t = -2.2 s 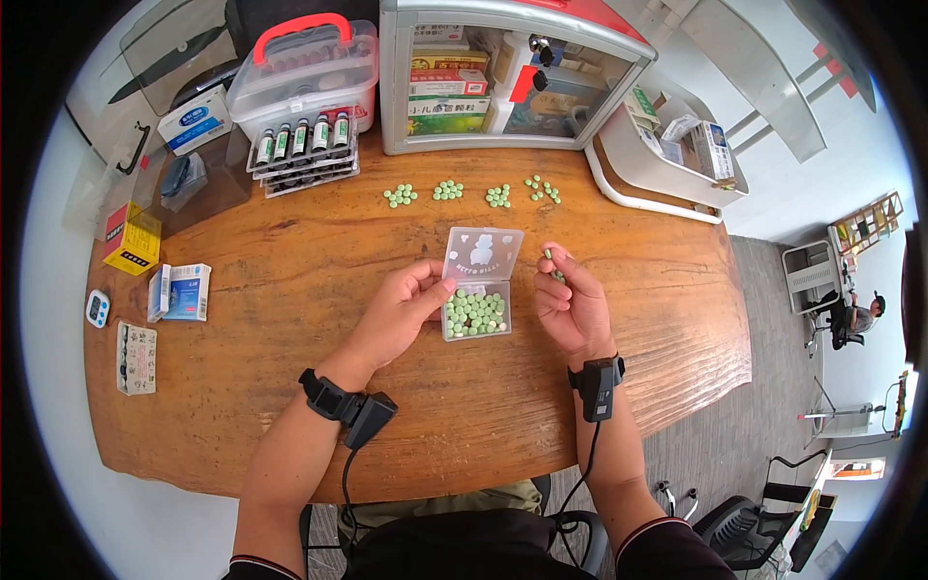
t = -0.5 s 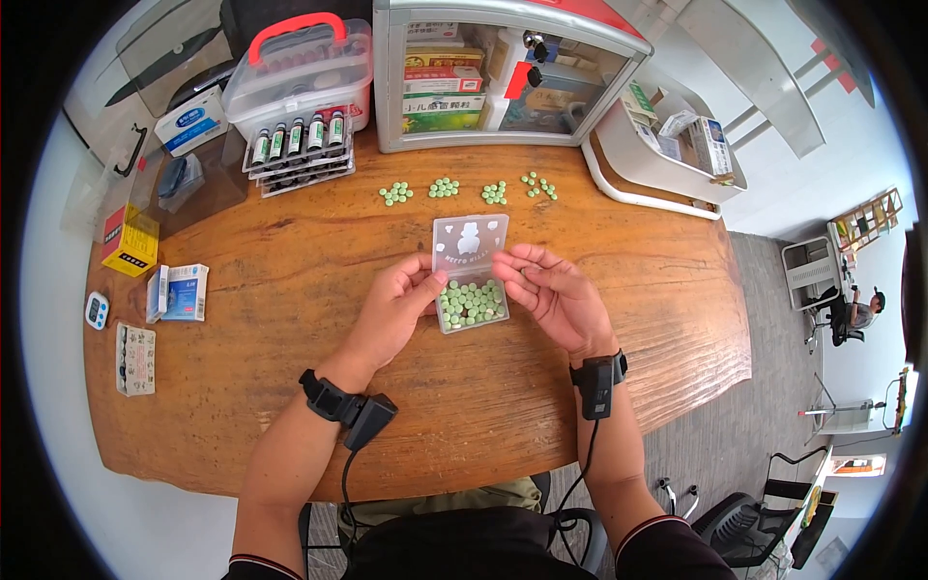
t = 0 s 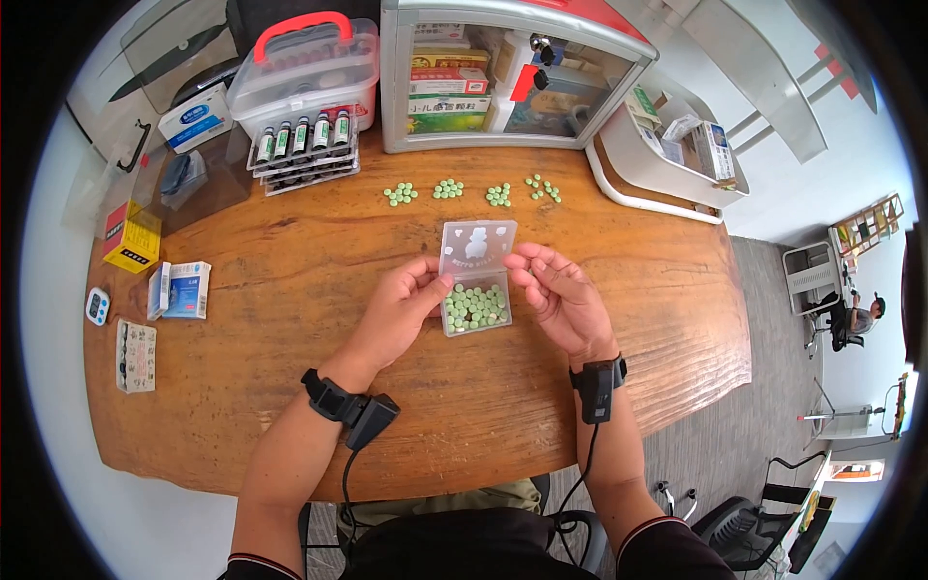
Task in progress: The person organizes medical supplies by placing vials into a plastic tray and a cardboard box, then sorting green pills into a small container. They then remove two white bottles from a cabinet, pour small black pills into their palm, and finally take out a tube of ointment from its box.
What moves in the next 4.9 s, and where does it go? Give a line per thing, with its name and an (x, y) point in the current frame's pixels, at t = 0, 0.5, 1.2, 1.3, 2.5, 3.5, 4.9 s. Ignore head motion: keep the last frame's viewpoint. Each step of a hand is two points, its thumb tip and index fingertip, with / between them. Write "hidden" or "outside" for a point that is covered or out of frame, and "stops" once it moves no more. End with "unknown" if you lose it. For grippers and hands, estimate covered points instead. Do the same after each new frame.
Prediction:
handful of green pills: hidden hidden (534, 281) (531, 283) (512, 286) (517, 281) hidden
right hand: (543, 263)/(520, 247) (526, 267)/(500, 251) (543, 293)/(505, 241) (535, 291)/(503, 245) (523, 283)/(491, 254) (517, 286)/(484, 262) (515, 293)/(489, 256)

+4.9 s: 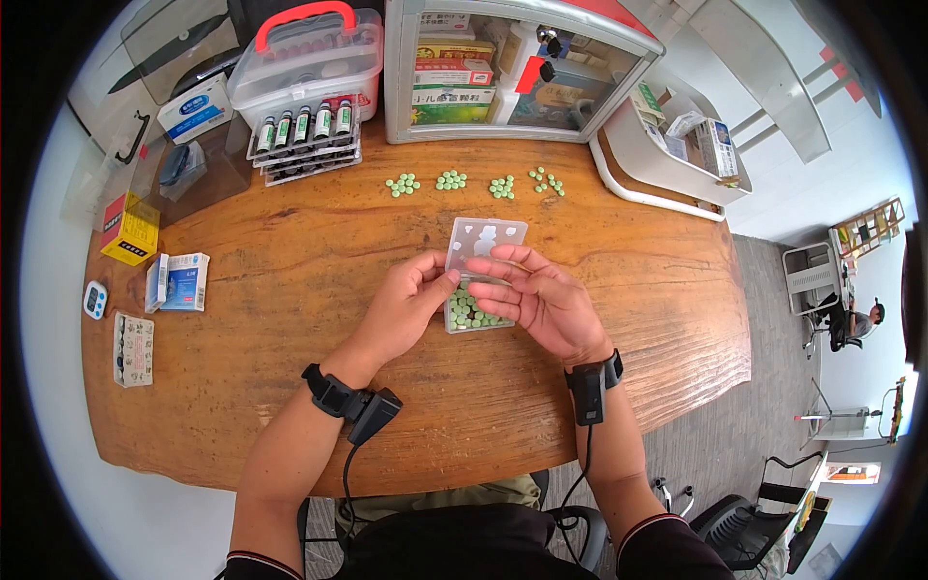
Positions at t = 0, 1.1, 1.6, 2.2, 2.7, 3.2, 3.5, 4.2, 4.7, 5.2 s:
cluster of green pills: (547, 180) (547, 180) (547, 180) (547, 180) (547, 180) (547, 180) (539, 180) hidden hidden (539, 242)
right hand: (520, 286)/(493, 249) (518, 269)/(494, 264) (520, 272)/(497, 265) (560, 240)/(550, 246) (576, 229)/(567, 232) (540, 190)/(570, 170) (527, 184)/(542, 163) (540, 173)/(548, 171) (543, 183)/(552, 184) (531, 238)/(537, 237)

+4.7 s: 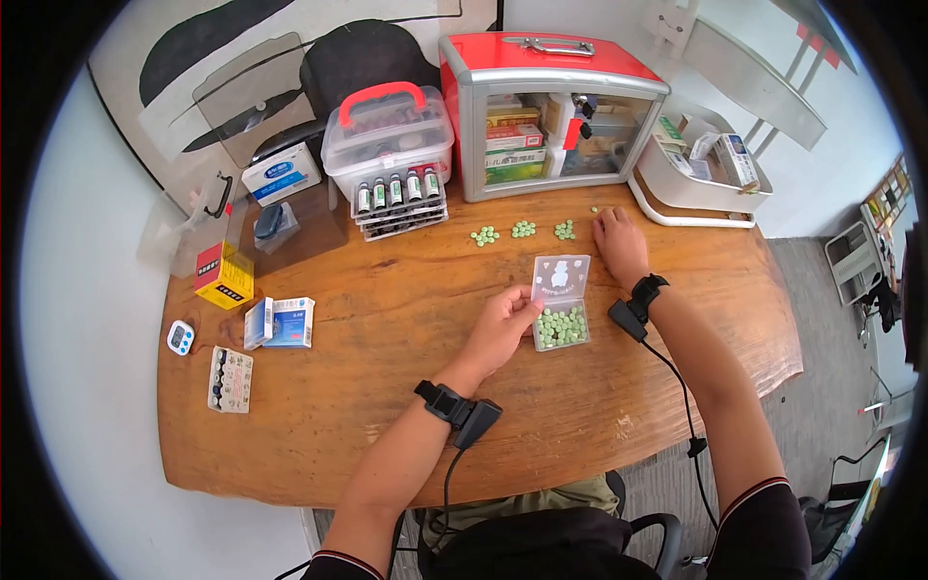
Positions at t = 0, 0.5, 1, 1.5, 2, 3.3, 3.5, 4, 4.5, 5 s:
clear plastic pill box with hinged lid: (561, 303) (553, 308) (532, 320) (550, 323) stops
cluster of green pills: hidden (599, 270) (597, 276) (597, 276) (597, 276) (597, 276) (597, 276) (597, 276) (591, 273) (570, 281)
left hand: (540, 300)/(548, 298) (535, 303)/(542, 302) (512, 312)/(511, 312) (540, 225)/(529, 225) (595, 219)/(594, 209) (549, 341)/(548, 333) (528, 334)/(521, 333) (502, 321)/(501, 328) stops
right hand: (595, 222)/(602, 222) (592, 268)/(597, 267) (624, 246)/(617, 247) (666, 233)/(659, 240) (672, 230)/(664, 234) (620, 265)/(614, 268) (612, 283)/(614, 283) (595, 294)/(600, 294) (596, 281)/(606, 278) (572, 321)/(575, 317)

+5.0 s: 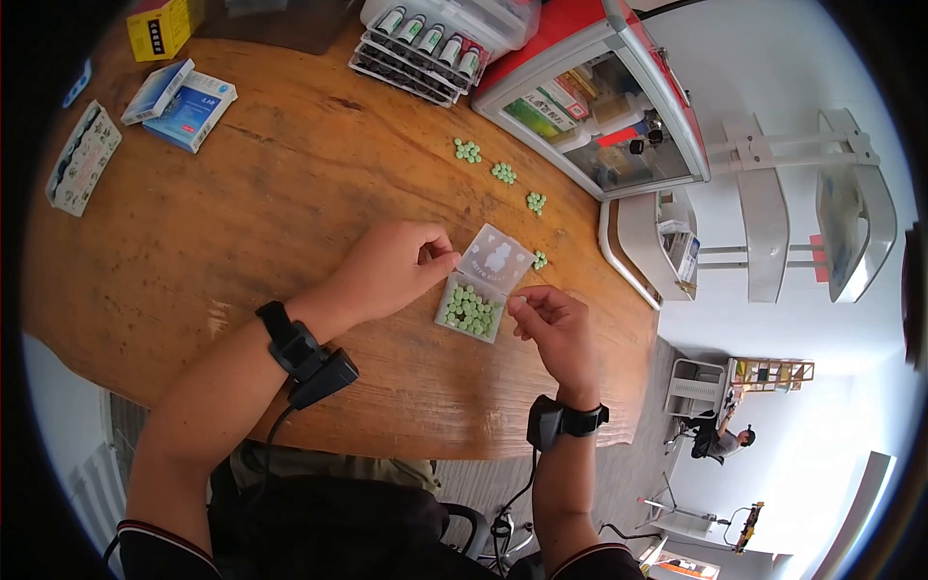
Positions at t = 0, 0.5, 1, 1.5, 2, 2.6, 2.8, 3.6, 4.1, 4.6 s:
right hand: (518, 299)/(518, 295) (544, 263)/(556, 255) (538, 266)/(542, 264) (543, 296)/(541, 289) (539, 287)/(534, 283) (536, 290)/(535, 285) (546, 261)/(554, 248) (536, 267)/(540, 266) (527, 293)/(528, 286) (527, 297)/(529, 291)

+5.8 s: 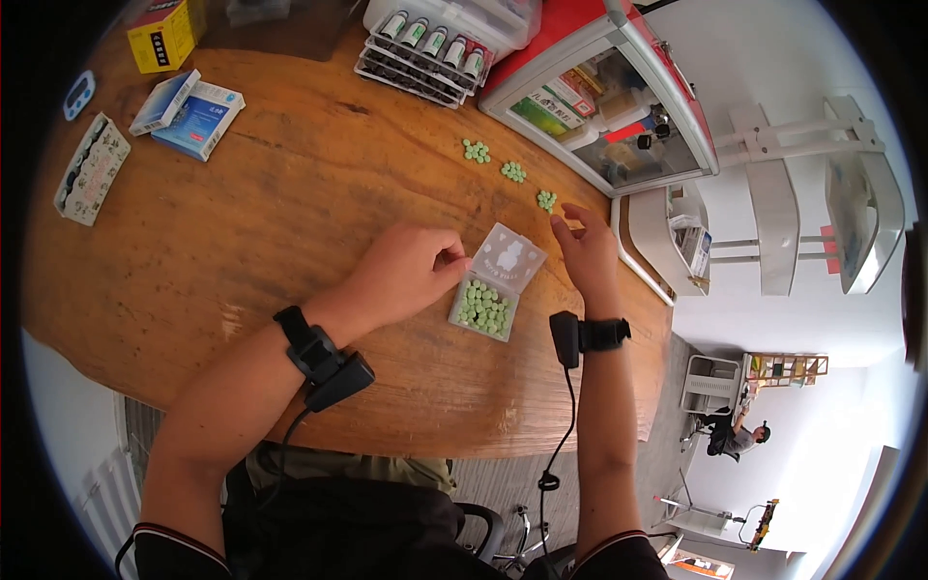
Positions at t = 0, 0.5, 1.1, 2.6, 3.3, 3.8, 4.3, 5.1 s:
cluster of green pills: (547, 200) (552, 197) (553, 251) (565, 282) (589, 291) stops
right hand: (558, 217)/(565, 210) (538, 194)/(549, 191) (544, 247)/(548, 251) (551, 264)/(551, 259) (558, 276)/(561, 269) (545, 297)/(542, 288) (558, 291)/(561, 279) (541, 317)/(543, 313)

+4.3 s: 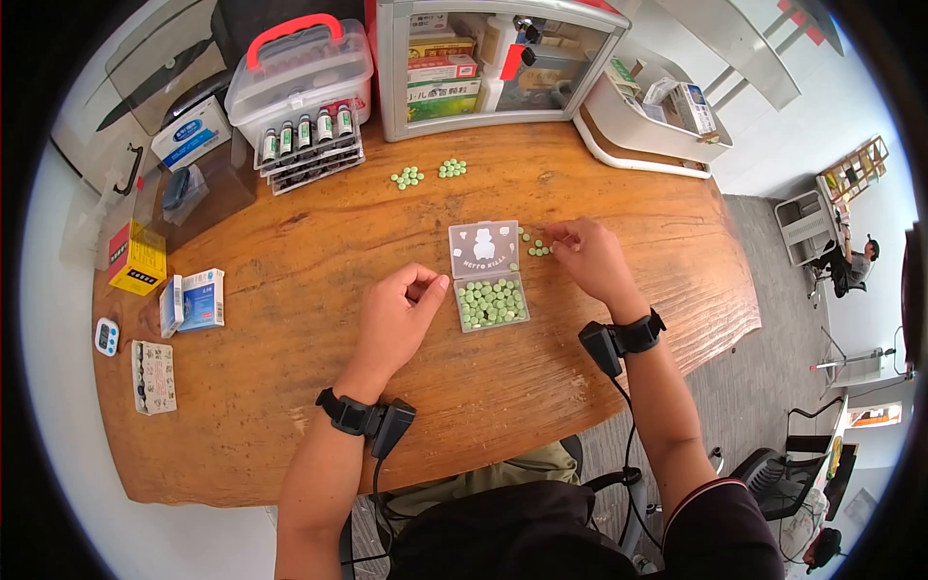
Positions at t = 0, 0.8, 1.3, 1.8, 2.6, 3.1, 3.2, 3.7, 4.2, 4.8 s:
right hand: (554, 244)/(554, 230) (534, 283)/(537, 277) (521, 277)/(516, 263) (540, 254)/(543, 233) (547, 263)/(547, 253) (522, 264)/(525, 246) (528, 259)/(533, 244) (537, 264)/(537, 256) (513, 287)/(506, 272) (523, 264)/(520, 253)

